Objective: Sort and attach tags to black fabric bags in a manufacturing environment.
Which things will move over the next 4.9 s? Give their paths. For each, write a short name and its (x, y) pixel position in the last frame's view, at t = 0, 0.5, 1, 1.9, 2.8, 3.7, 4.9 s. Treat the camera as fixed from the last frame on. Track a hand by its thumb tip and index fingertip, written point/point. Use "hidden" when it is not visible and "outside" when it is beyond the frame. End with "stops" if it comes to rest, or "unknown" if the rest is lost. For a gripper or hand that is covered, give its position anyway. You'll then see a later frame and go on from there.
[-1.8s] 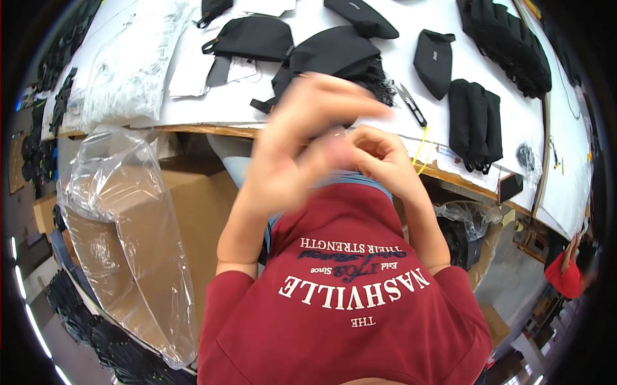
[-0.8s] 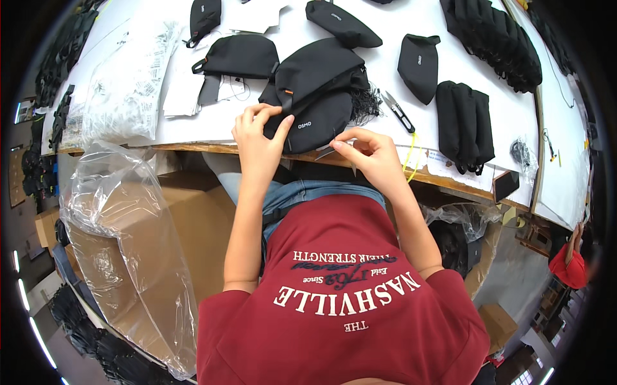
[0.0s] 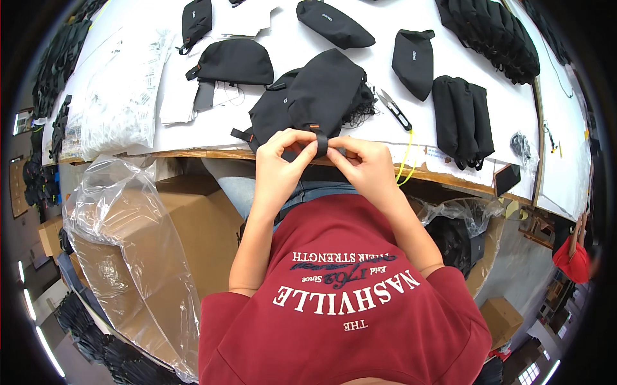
black zippered fabric pouch: (324, 93) (322, 89) (322, 89) (322, 89) (343, 169) (322, 168) (310, 159)
black card hang tag: (335, 151) (335, 147) (345, 124) (361, 143) hidden hidden hidden
left hand: (315, 145)/(314, 139) (310, 148)/(308, 142) (332, 161)/(328, 158) (338, 172)/(334, 169) (319, 178)/(333, 160) (288, 180)/(303, 166) (289, 175)/(299, 165)
right hand: (330, 152)/(329, 145) (367, 141)/(364, 137) (350, 153)/(348, 141) (393, 112)/(390, 110) (357, 172)/(348, 162) (344, 177)/(349, 169) (320, 176)/(320, 170)

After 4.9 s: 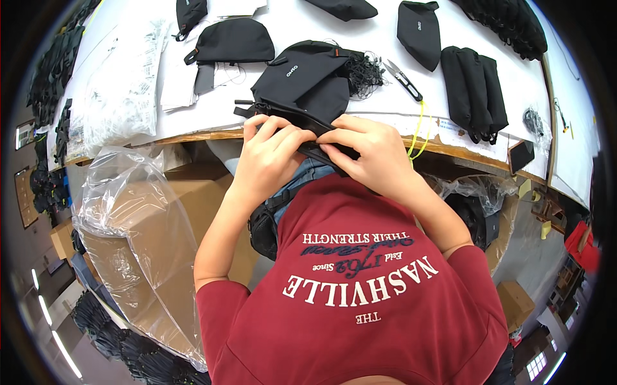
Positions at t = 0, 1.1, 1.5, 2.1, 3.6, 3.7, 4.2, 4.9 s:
black zippered fabric pouch: (318, 130) (313, 142) (307, 145) (319, 166) (293, 174) (305, 181) (307, 185) (317, 164)
black card hang tag: hidden hidden hidden hidden (420, 105) (417, 84) (358, 83) hidden
left hand: (297, 150)/(306, 138) (301, 162)/(303, 148) (295, 167)/(300, 153) (288, 185)/(289, 173) (275, 191)/(272, 181) (291, 203)/(286, 193) (299, 214)/(296, 203) (309, 181)/(310, 168)
right hand: (330, 149)/(329, 142) (327, 157)/(320, 150) (328, 161)/(322, 156) (349, 173)/(329, 138) (418, 109)/(414, 106) (416, 86)/(409, 90) (367, 73)/(357, 88) (333, 169)/(342, 158)

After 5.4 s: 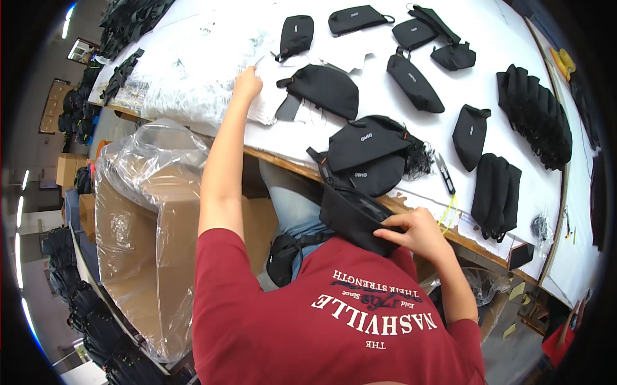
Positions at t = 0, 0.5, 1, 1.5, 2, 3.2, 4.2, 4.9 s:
black zippered fabric pouch: (355, 217) (382, 175) (370, 155) (401, 197) (390, 201) (370, 169) (365, 156) (387, 195)
small white packet: (258, 62) (347, 73) hidden hidden hidden hidden hidden hidden
left hand: (261, 77)/(259, 68) (339, 75)/(338, 72) (323, 137)/(346, 122) (389, 164)/(392, 149) (382, 157)/(390, 152) (359, 121)/(361, 115) (339, 113)/(351, 112) (358, 187)/(358, 159)
right hand: (379, 236)/(387, 229) (406, 208)/(409, 199) (396, 189)/(401, 187) (427, 156)/(431, 146) (411, 189)/(417, 185) (388, 211)/(396, 208) (387, 205)/(396, 186) (406, 217)/(413, 177)

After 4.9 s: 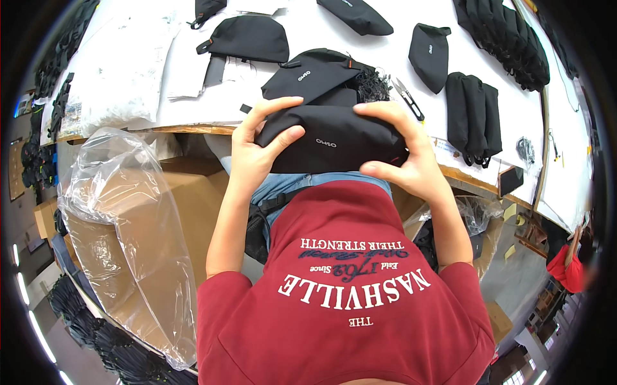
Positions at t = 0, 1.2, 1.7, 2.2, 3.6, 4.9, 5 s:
black zippered fabric pouch: (330, 140) (507, 126) stops
black card hang tag: hidden hidden hidden (198, 74) (345, 126) (343, 130) (342, 131)
thread snips with yellow cord: (409, 100) (409, 100) (416, 100) (422, 98) stops
left hand: (303, 136)/(295, 104) (249, 93)/(245, 79) (208, 75)/(197, 67) (192, 71)/(188, 78) (344, 117)/(337, 96) (350, 131)/(352, 109) (350, 132)/(351, 109)
right hand: (368, 158)/(366, 109) (501, 137)/(506, 134) (413, 103)/(416, 102) (458, 101)/(454, 102) (379, 87)/(373, 98) (360, 117)/(365, 116) (359, 117)/(365, 117)

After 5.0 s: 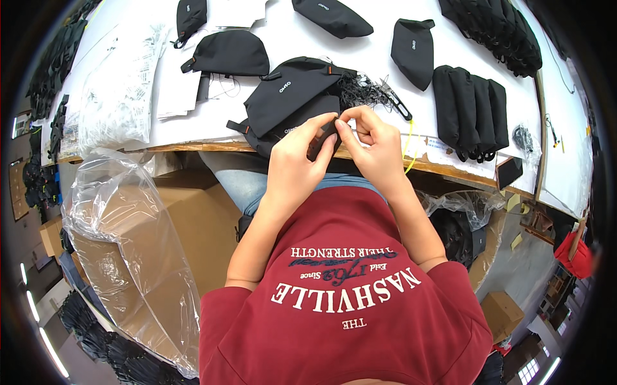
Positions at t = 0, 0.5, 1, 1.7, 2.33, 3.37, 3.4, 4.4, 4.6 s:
black zippered fabric pouch: (289, 90) (289, 90) (289, 90) (277, 92) (298, 109) (292, 109) stops
black card hang tag: (324, 140) (330, 158) (369, 149) (358, 138) (349, 158) (365, 130) (366, 130) (346, 131) (345, 143)
left hand: (333, 139)/(331, 117) (326, 131)/(331, 124) (359, 105)/(358, 103) (331, 76)/(329, 65) (323, 142)/(315, 136) (344, 132)/(344, 127) (346, 134)/(345, 129) (348, 147)/(346, 143) (352, 175)/(350, 170)
right hand: (339, 124)/(346, 123) (339, 125)/(339, 131) (380, 110)/(375, 123) (385, 115)/(378, 119) (347, 134)/(344, 128) (392, 126)/(388, 112) (390, 127)/(385, 112) (350, 132)/(354, 124) (335, 117)/(334, 99)

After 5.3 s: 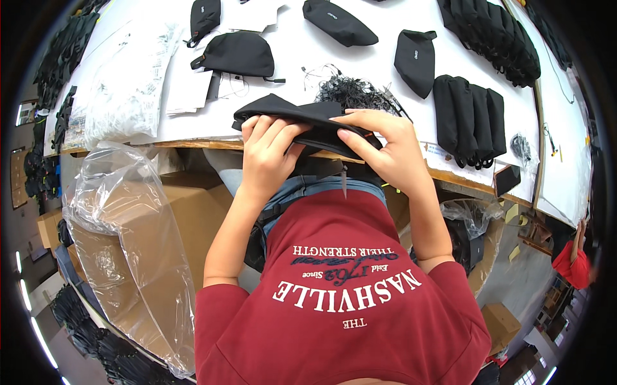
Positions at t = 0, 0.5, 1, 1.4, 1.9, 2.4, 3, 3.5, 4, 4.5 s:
black zippered fabric pouch: (313, 127) (312, 133) (299, 117) (306, 167) (313, 184) (315, 181) (332, 177) (327, 172) stops
black card hang tag: (344, 181) (339, 172) (356, 162) (404, 85) (371, 89) (371, 87) hidden hidden hidden hidden
small white packet: hidden hidden hidden hidden hidden hidden hidden (311, 78) (289, 86) (290, 93)
left hand: (301, 140)/(304, 124) (296, 148)/(301, 138) (283, 142)/(268, 137) (293, 190)/(280, 181) (304, 209)/(293, 198) (303, 202)/(291, 191) (319, 189)/(318, 177) (311, 81)/(300, 69) (288, 84)/(286, 79) (296, 101)/(287, 90)
right hand: (344, 136)/(339, 121) (345, 143)/(339, 133) (349, 159)/(336, 132) (427, 99)/(405, 90) (375, 86)/(365, 105) (383, 84)/(373, 99) (339, 179)/(351, 174) (347, 191)/(374, 185) (347, 186)/(372, 181) (345, 189)/(367, 183)

